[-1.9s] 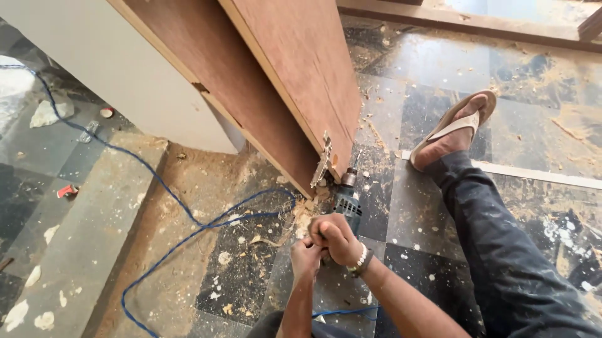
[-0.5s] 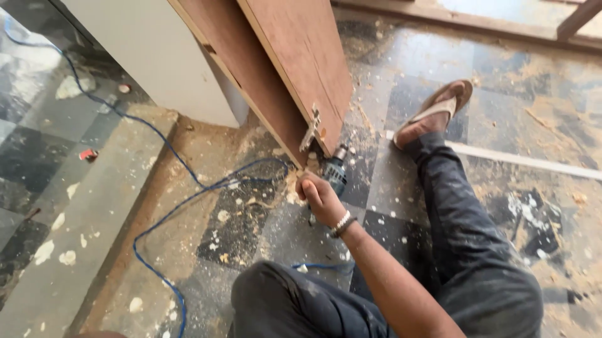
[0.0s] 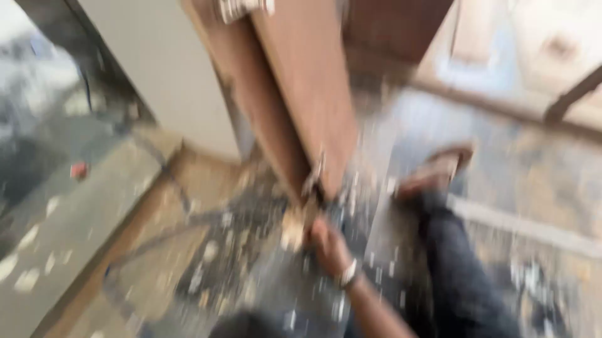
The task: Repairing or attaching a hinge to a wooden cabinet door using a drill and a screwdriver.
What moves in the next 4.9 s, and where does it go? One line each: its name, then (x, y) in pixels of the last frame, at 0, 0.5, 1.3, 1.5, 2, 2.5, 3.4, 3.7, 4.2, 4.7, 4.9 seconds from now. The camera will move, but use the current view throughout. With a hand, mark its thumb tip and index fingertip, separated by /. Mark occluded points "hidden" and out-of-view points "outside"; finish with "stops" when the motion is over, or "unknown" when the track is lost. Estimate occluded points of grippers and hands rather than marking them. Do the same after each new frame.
green-handled screwdriver with yellow shaft: hidden (323, 234) (321, 243) (321, 234) (319, 235) (328, 237) (322, 239) (318, 235) (339, 228) (346, 231) (345, 233)
right hand: (316, 228)/(311, 242) (333, 222)/(322, 227) (335, 232)/(329, 246) (330, 223)/(322, 226) (328, 225)/(320, 229) (343, 222)/(333, 229) (333, 226)/(325, 236) (320, 222)/(317, 234) (359, 213)/(352, 216) (381, 223)/(369, 226) (379, 225)/(368, 228)

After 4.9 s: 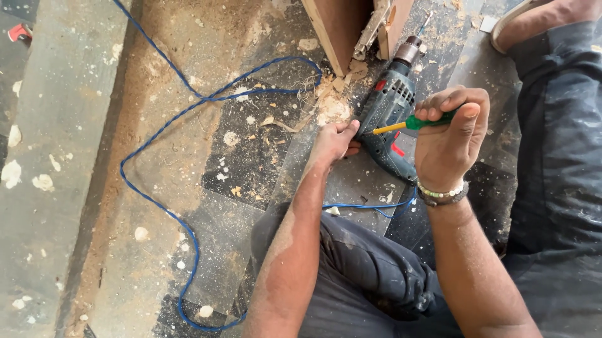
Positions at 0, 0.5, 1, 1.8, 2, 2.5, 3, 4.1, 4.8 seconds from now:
green-handled screwdriver with yellow shaft: (409, 124) (399, 134) (396, 125) (388, 134) (392, 120) (395, 118) (390, 117) (397, 134) (388, 118)
right hand: (476, 112)/(447, 113) (438, 141)/(417, 131) (429, 120)/(406, 107) (422, 120)/(402, 146) (424, 103)/(399, 101) (427, 92)/(403, 97) (419, 100)/(398, 101) (438, 125)/(421, 139) (413, 99)/(382, 108)

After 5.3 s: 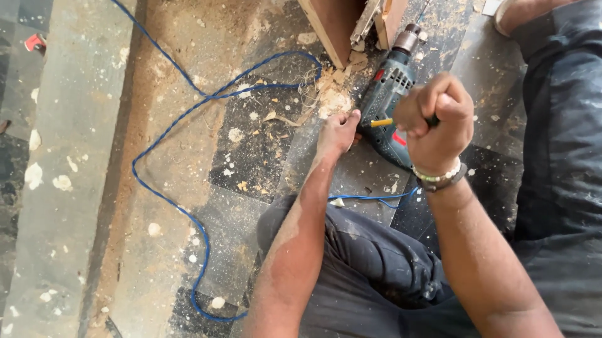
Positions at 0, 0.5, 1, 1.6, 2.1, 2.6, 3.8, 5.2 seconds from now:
green-handled screwdriver with yellow shaft: (399, 121) (388, 110) (400, 107) (388, 111) (389, 107) (384, 111) (390, 132) (452, 126)
left hand: (358, 111)/(357, 129) (358, 112)/(358, 129) (359, 112)/(358, 128) (358, 112)/(357, 127) (358, 112)/(357, 128) (358, 112)/(358, 129) (358, 109)/(358, 128) (358, 112)/(350, 116)
right hand: (445, 95)/(429, 109) (424, 95)/(418, 86) (437, 91)/(440, 82) (418, 99)/(419, 92) (425, 91)/(409, 87) (433, 89)/(404, 86) (442, 128)/(406, 143) (551, 125)/(479, 142)

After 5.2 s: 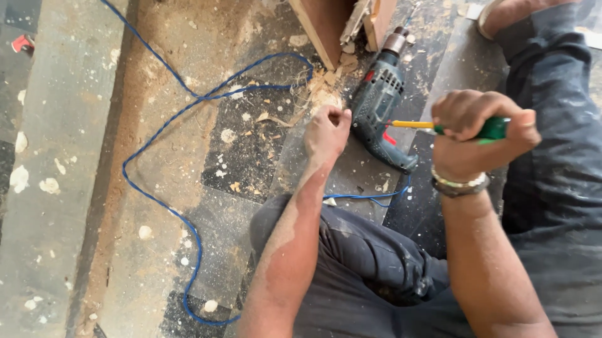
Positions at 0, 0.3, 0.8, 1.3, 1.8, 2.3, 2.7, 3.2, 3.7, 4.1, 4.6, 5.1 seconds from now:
green-handled screwdriver with yellow shaft: (440, 126) (475, 144) (474, 149) (469, 151) (476, 150) (480, 145) (481, 146) (478, 146) (476, 145) (484, 144) (492, 135) (492, 138)
left hand: (350, 114)/(343, 119) (348, 131)/(346, 122) (350, 129)/(346, 125) (350, 128)/(342, 124) (350, 125)/(340, 123) (335, 123)/(336, 122) (340, 128)/(327, 123) (330, 125)/(333, 124) (330, 120)/(327, 123) (339, 127)/(333, 124) (339, 130)/(341, 126) (339, 126)/(328, 129)
right hand: (534, 123)/(466, 141) (590, 136)/(510, 153) (590, 140)/(511, 157) (572, 136)/(501, 157) (589, 135)/(515, 154) (590, 131)/(520, 144) (591, 132)/(523, 145) (585, 130)/(520, 144) (582, 130)/(517, 144) (590, 134)/(526, 140) (597, 132)/(548, 129) (592, 123)/(544, 124)

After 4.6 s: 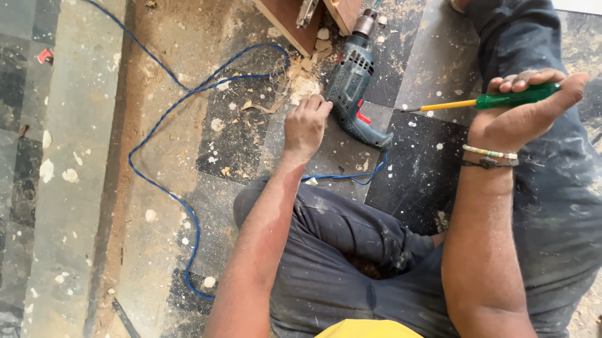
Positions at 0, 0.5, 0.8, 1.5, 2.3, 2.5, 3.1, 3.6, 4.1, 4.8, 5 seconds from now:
grey corded electric drill: (349, 81) (349, 81) (349, 81) (344, 77) (336, 48) (346, 42) (361, 70) (370, 61) (397, 73) (388, 69) (377, 79)
green-handled screwdriver with yellow shaft: (480, 101) (477, 104) (438, 123) (419, 134) stops
left hand: (327, 109)/(329, 105) (326, 105)/(316, 108) (324, 141)/(319, 139) (337, 102)/(332, 96) (360, 78)/(371, 70) (365, 85)/(377, 75) (336, 105)/(397, 91) (334, 83)/(397, 93) (391, 109)/(409, 96) (385, 94)/(406, 91) (383, 95)/(390, 93)
right hand: (586, 86)/(535, 88) (577, 76)/(528, 83) (429, 61)/(423, 81) (361, 141)/(374, 109) (368, 115)/(367, 110) (357, 123)/(372, 110) (336, 164)/(371, 125) (346, 153)/(374, 119) (393, 133)/(380, 129) (373, 139)/(383, 128) (357, 146)/(375, 131)

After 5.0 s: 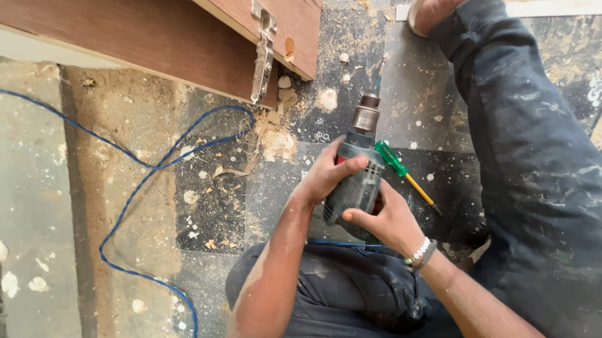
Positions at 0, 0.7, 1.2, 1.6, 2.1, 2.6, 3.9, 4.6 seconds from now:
grey corded electric drill: (355, 181) (339, 177) (342, 173) (342, 162) (341, 156) (345, 151) (378, 135) (341, 155)
left hand: (363, 165)/(368, 147) (328, 153)/(351, 134) (341, 148)/(351, 130) (339, 137)/(343, 122) (338, 129)/(342, 121) (332, 123)/(343, 110) (329, 126)/(352, 98) (347, 125)/(331, 110)
right hand: (345, 215)/(360, 187) (343, 215)/(357, 170) (349, 208)/(360, 164) (351, 193)/(361, 155) (353, 189)/(357, 152) (362, 183)/(356, 154) (436, 140)/(368, 148) (334, 199)/(355, 156)

